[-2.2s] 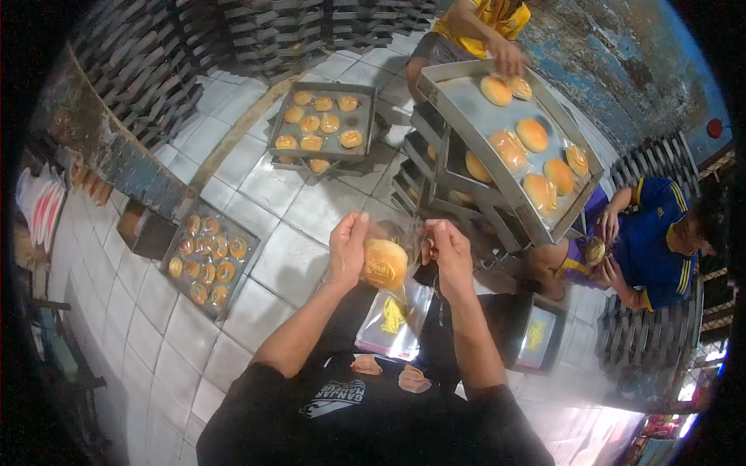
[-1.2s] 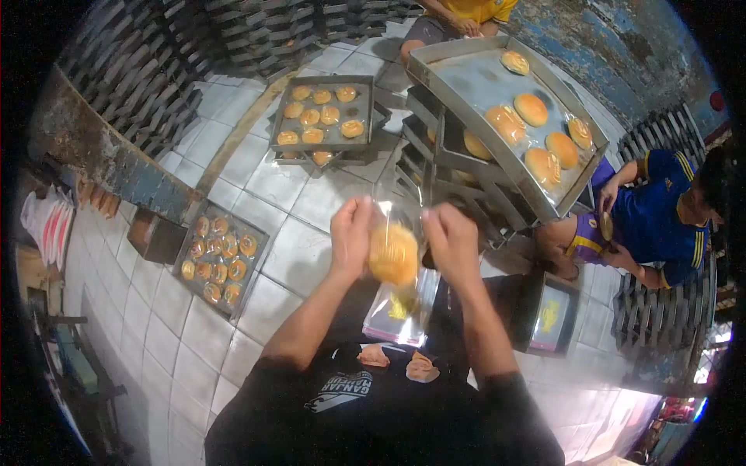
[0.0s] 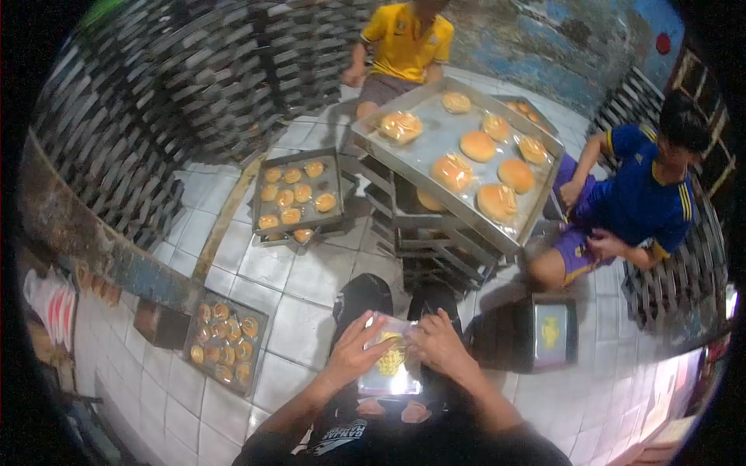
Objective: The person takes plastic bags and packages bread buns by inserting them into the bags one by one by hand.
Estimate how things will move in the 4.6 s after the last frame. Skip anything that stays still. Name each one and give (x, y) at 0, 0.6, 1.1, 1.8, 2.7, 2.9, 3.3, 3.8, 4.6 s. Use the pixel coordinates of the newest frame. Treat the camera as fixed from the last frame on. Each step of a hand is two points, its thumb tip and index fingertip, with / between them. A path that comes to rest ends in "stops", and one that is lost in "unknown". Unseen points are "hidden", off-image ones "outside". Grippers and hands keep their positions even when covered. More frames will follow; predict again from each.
round bread bun: (515, 176) (514, 176) (466, 232) (377, 278) (366, 267) (340, 267) (355, 276) (356, 274) (368, 318)
clear printed plastic bag: (390, 349) (362, 301) (359, 264) (382, 279) (362, 275) (341, 272) (352, 283) (354, 282) (368, 316)
left hand: (382, 349)/(392, 338) (363, 310)/(367, 315) (350, 261)/(361, 262) (355, 283)/(374, 277) (334, 261)/(367, 250) (313, 263)/(339, 250) (328, 271)/(354, 258) (329, 269)/(354, 259) (354, 283)/(365, 284)
right hand: (410, 346)/(407, 332) (504, 169)/(518, 164) (460, 255)/(470, 218) (377, 314)/(371, 287) (367, 327)/(372, 320) (387, 402)/(388, 394) (366, 325)/(371, 318) (370, 323)/(375, 311) (388, 290)/(392, 292)

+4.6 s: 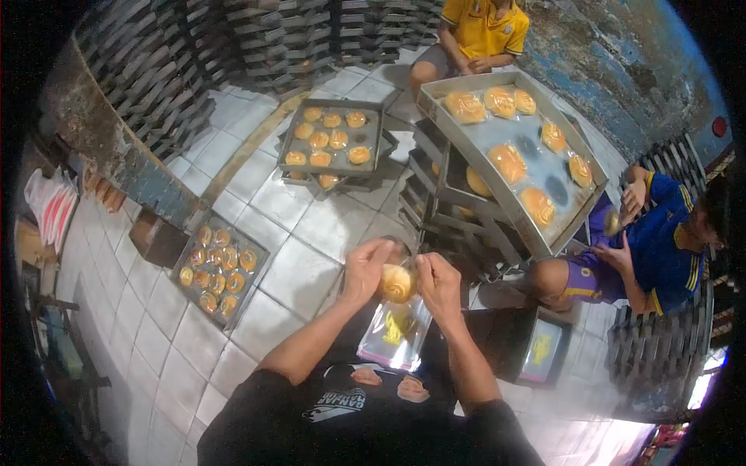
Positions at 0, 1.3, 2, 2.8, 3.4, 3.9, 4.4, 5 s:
round bread bun: (397, 282) (537, 118) (537, 118) (537, 118) (537, 118) (537, 118) hidden hidden
round bread bun: (478, 182) (478, 182) (478, 182) (489, 177) (396, 256) (399, 229) (356, 228) (394, 222)
clear printed plastic bag: (397, 280) (537, 118) (537, 118) (537, 118) (537, 118) (537, 118) hidden hidden
clear printed plastic bag: hidden (394, 321) (393, 254) (382, 233) (397, 243) (396, 227) (353, 230) (393, 228)
metal baking tray: hidden (491, 196) (515, 177) (515, 177) (515, 177) (515, 177) (520, 161) (515, 161)
left hand: (387, 242)/(396, 246) (395, 318)/(410, 309) (389, 258)/(391, 268) (369, 235)/(379, 237) (392, 232)/(409, 236) (390, 224)/(407, 222) (331, 218)/(362, 211) (361, 212)/(398, 208)
right hand: (422, 258)/(423, 262) (443, 317)/(456, 297) (503, 217)/(507, 206) (468, 191)/(480, 177) (406, 284)/(413, 258) (413, 263)/(411, 235) (555, 197)/(545, 189) (398, 275)/(403, 266)

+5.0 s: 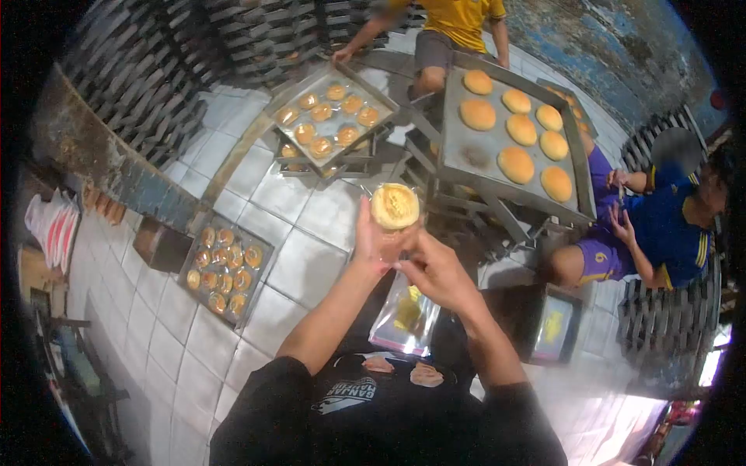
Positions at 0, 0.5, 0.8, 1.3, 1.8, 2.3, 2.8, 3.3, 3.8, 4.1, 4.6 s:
round bread bun: (395, 206) (400, 249) (406, 256) (401, 234) (487, 173) (471, 141) stops
round bread bun: (515, 164) (515, 164) (515, 164) (515, 164) (515, 164) (515, 164) (516, 166) (533, 161) (427, 249) (396, 229) (397, 212)
clear printed plastic bag: (395, 212) (400, 248) (407, 253) (402, 234) (487, 173) (471, 141) stops
clear printed plastic bag: hidden hidden hidden hidden hidden (412, 304) (402, 240) (398, 216) (421, 224) (397, 223) (397, 215)
left hand: (360, 199)/(398, 191) (363, 228)/(395, 228) (388, 232)/(400, 235) (366, 241)/(366, 245) (407, 243)/(407, 225) (408, 313)/(423, 302) (394, 256)/(400, 262) (381, 225)/(390, 230) (408, 217)/(428, 224) (387, 232)/(401, 226) (371, 205)/(404, 201)
right hand: (402, 260)/(407, 251) (415, 273)/(424, 259) (428, 241)/(426, 239) (431, 248)/(432, 261) (501, 203)/(521, 178) (450, 309)/(451, 297) (521, 145)/(522, 142) (522, 162)/(524, 152) (431, 268)/(435, 248) (399, 270)/(396, 244) (404, 262)/(401, 246)

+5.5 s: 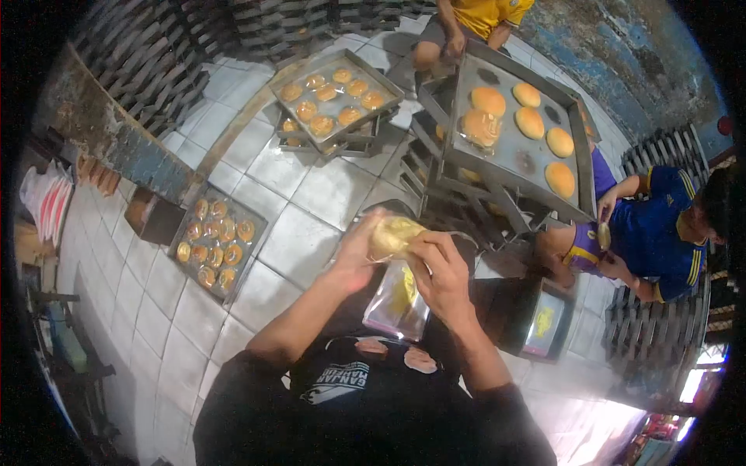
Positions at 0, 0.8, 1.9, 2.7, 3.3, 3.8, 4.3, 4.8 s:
round bread bun: (396, 236) (394, 233) (524, 149) stops
round bread bun: (559, 179) (559, 179) (559, 179) (574, 175) (408, 225) (407, 195) (372, 185) (398, 229)
clear printed plastic bag: (396, 236) (394, 233) (524, 149) stops
clear printed plastic bag: hidden hidden (419, 284) (399, 192) (405, 212) (407, 196) (372, 191) (398, 230)
left hand: (372, 207)/(397, 211) (361, 225)/(363, 234) (412, 271)/(415, 269) (391, 198)/(401, 199) (398, 198)/(417, 203) (390, 191)/(406, 187) (343, 175)/(375, 168) (362, 202)/(393, 202)
right hand: (408, 255)/(419, 236) (423, 243)/(418, 256) (481, 261)/(482, 249) (572, 179)/(571, 169) (416, 256)/(419, 228) (407, 230)/(405, 200) (379, 300)/(388, 299) (405, 257)/(419, 236)

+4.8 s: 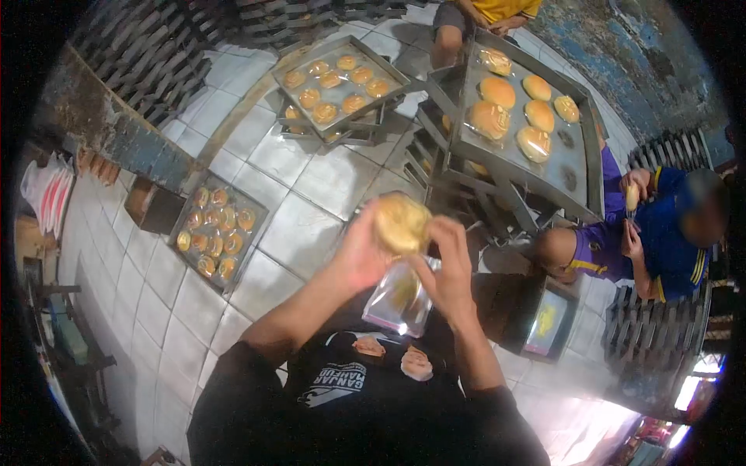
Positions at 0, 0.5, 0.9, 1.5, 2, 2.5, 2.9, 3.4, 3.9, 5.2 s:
round bread bun: (401, 224) (408, 241) (392, 229) (578, 166) stops
round bread bun: (497, 92) (497, 92) (497, 92) (497, 92) (497, 92) (497, 92) (495, 90) (431, 224) (411, 202) (398, 205)
clear printed plastic bag: (401, 224) (408, 238) (392, 229) (578, 166) stops
clear printed plastic bag: hidden hidden hidden (415, 290) (422, 280) (414, 219) (405, 203) (410, 185) (411, 203) (397, 213)
left hand: (364, 195)/(396, 196) (391, 195)/(398, 203) (359, 226)/(361, 234) (412, 262)/(423, 239) (413, 282)/(413, 285) (401, 238)/(408, 241) (391, 214)/(400, 222) (410, 178)/(416, 185) (406, 217)/(411, 204) (366, 187)/(398, 183)
right hand: (407, 255)/(423, 233) (431, 215)/(433, 221) (415, 249)/(420, 261) (570, 226)/(593, 209) (477, 287)/(479, 269) (512, 79)/(513, 81) (490, 87)/(504, 80) (437, 240)/(442, 231) (410, 243)/(409, 209) (386, 300)/(394, 299)

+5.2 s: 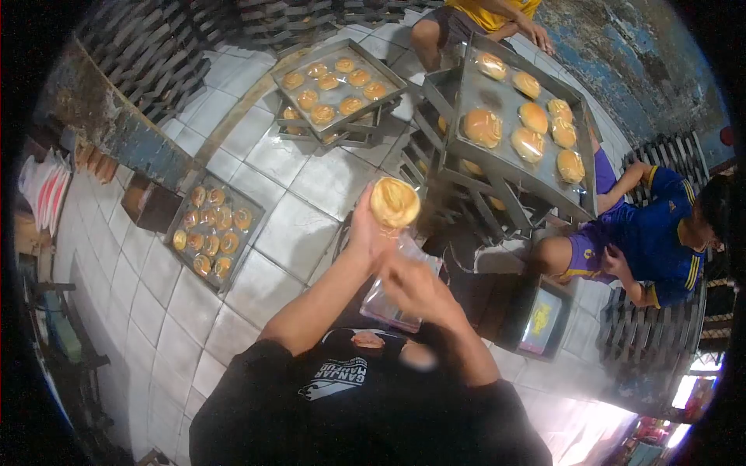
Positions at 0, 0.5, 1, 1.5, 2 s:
round bread bun: (395, 202) (392, 194) (369, 182) (370, 186) (398, 230)
clear printed plastic bag: (395, 207) (392, 199) (369, 188) (370, 191) (398, 227)
left hand: (365, 183)/(395, 180) (362, 180)/(390, 175) (343, 173)/(371, 165) (349, 177)/(380, 170) (384, 198)/(393, 201)
right hand: (384, 292)/(392, 290) (384, 295)/(389, 294) (393, 313)/(396, 306) (403, 294)/(406, 287) (423, 208)/(426, 211)

